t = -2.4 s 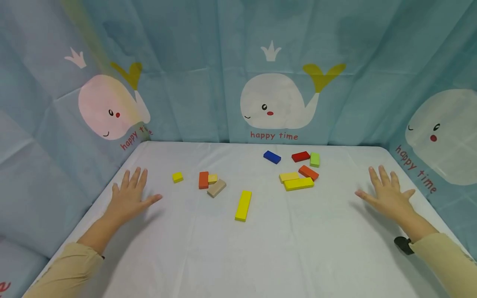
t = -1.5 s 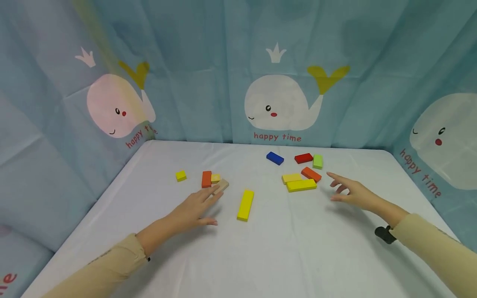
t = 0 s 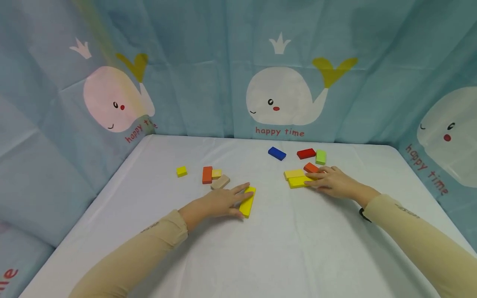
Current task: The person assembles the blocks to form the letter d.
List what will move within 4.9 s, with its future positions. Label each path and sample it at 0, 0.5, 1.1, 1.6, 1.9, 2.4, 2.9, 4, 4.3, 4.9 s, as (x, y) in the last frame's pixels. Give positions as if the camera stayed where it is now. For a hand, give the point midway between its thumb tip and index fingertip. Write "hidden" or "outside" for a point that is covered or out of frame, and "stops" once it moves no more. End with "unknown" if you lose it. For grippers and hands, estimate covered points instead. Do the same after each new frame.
long yellow block: (247, 202) (247, 202) (267, 215) stops
long yellow block: (302, 181) (302, 181) (302, 181) (302, 181) (302, 181) (302, 181) (303, 182) (297, 171) (286, 173) (272, 181)
left hand: (244, 209) (245, 210) (267, 227) (270, 228) (270, 224) (263, 228) stops
right hand: (308, 188) (308, 187) (308, 187) (308, 188) (308, 183) (311, 183) (310, 185) (300, 159) (287, 161) (271, 169)

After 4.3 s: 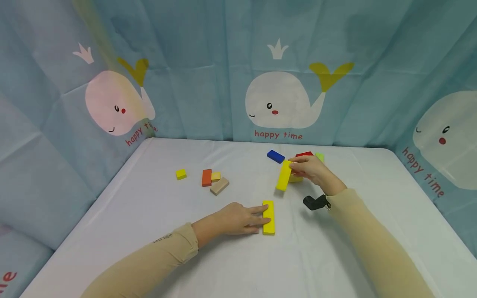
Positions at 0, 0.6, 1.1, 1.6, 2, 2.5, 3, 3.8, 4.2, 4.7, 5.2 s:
long yellow block: (285, 175) (271, 184) (268, 186) (269, 187) stops
left hand: (260, 229) (260, 229) (260, 229) (260, 229) (260, 229) (260, 229) (259, 228) (266, 216) (268, 213) (267, 215) (268, 218)
right hand: (285, 163) (270, 171) (266, 179) (265, 183) (265, 184) (264, 184) (264, 184) (292, 175) (297, 176) stops

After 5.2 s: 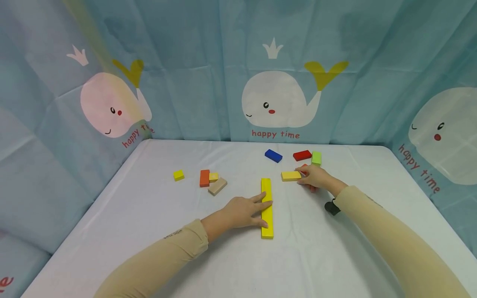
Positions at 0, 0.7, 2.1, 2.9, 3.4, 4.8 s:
pale yellow rectangular block: (291, 175) (290, 173) (271, 169) (266, 170) stops
right hand: (293, 177) (293, 170) (269, 168) (264, 169) (263, 170) (275, 156)

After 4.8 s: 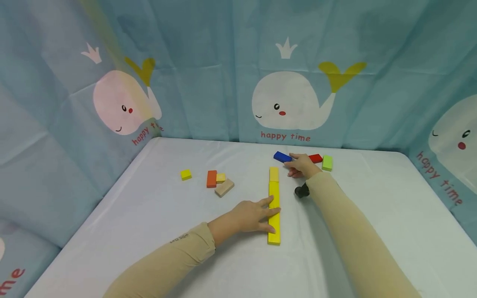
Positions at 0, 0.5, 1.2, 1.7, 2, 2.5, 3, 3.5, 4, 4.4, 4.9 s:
left hand: (274, 224) (274, 224) (274, 224) (274, 224) (275, 224) (274, 224) (274, 224) (274, 224) (274, 224) (269, 220) (234, 209)
right hand: (285, 159) (285, 160) (289, 150) (280, 155) (278, 161) (273, 159) (272, 160) (273, 159) (272, 162) (270, 169) (270, 195)

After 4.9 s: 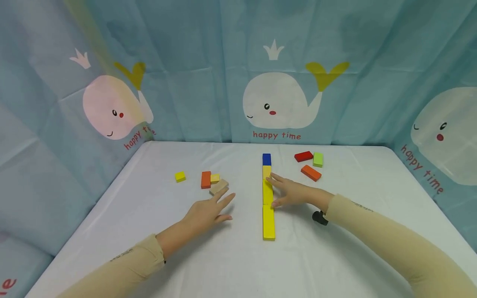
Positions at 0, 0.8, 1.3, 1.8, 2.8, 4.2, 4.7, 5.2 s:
plain wooden block: (219, 186) (221, 186) (220, 187) (222, 188) (247, 177) (254, 176) stops
left hand: (229, 208) (216, 197) (215, 194) (215, 195) (243, 182) (249, 181) (250, 182) (238, 182)
right hand: (263, 193) (262, 202) (261, 203) unknown

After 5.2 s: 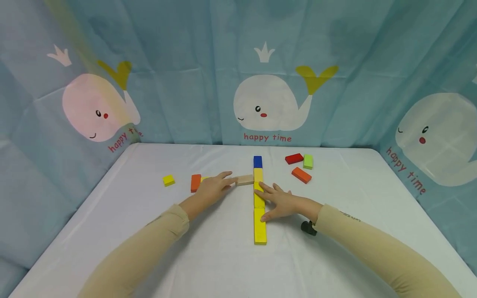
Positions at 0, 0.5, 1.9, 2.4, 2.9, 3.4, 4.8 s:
orange block: (195, 183) hidden (194, 183) (209, 195) (215, 194) (222, 187) (227, 186)
left hand: (229, 185) (199, 188) (194, 189) (207, 201) (212, 199) (217, 192) (218, 191)

